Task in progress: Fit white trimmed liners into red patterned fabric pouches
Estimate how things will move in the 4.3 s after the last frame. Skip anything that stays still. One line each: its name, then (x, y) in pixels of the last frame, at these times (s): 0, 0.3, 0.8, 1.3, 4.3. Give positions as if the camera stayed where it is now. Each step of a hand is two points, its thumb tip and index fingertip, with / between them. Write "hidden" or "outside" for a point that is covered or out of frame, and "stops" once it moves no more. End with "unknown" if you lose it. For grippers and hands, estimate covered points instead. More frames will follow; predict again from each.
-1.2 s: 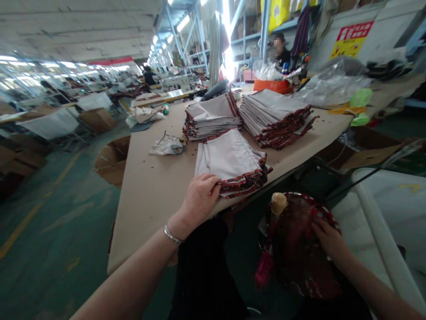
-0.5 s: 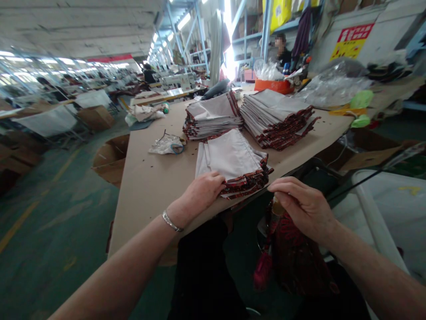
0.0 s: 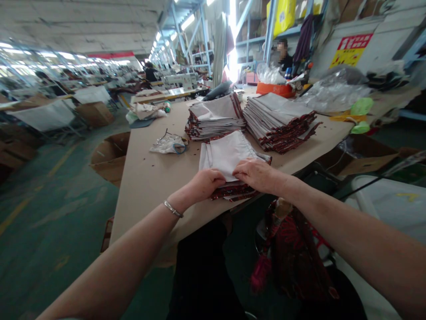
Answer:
red patterned pouch with white lining: (230, 156) (228, 156) (227, 157) (228, 154) (267, 215)
left hand: (224, 182)/(226, 186) (222, 182)/(224, 185) (221, 183)/(223, 186) (217, 183)/(220, 185) (259, 217)/(258, 214)
right hand: (236, 176)/(236, 182) (236, 175)/(236, 181) (238, 177)/(234, 180) (233, 175)/(229, 176) (279, 224)/(272, 223)

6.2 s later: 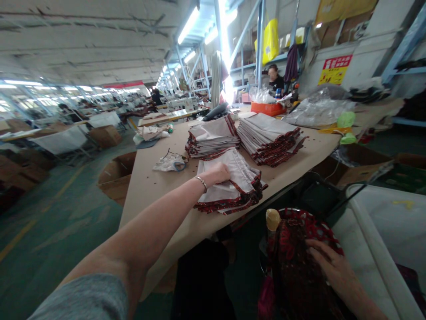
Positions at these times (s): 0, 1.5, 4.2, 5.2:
red patterned pouch with white lining: (298, 258) (298, 277) stops
red patterned pouch with white lining: (225, 182) (214, 179) (271, 237) (290, 200)
left hand: (228, 180)/(229, 179) (208, 203)/(215, 205) (254, 231)/(253, 230) (248, 225)/(245, 222)
right hand: (311, 249)/(305, 244) (219, 200)/(227, 202) (279, 234)/(280, 240) (314, 196)/(313, 189)

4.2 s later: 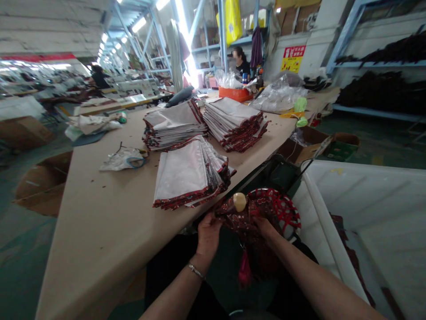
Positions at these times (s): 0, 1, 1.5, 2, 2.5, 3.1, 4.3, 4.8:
red patterned pouch with white lining: (240, 220) (223, 189) (255, 234) (265, 247) stops
red patterned pouch with white lining: (181, 174) (181, 174) (181, 174) (181, 174) (178, 174) (169, 167) (243, 201) (242, 222)
left hand: (224, 218)/(224, 218) (212, 216)/(210, 214) (160, 205)/(165, 197) (163, 207)/(170, 204) (161, 209)/(167, 206) (141, 191)/(140, 196) (231, 199)/(232, 199) (236, 219)/(236, 222)
right hand: (249, 216)/(250, 220) (271, 177)/(271, 170) unknown

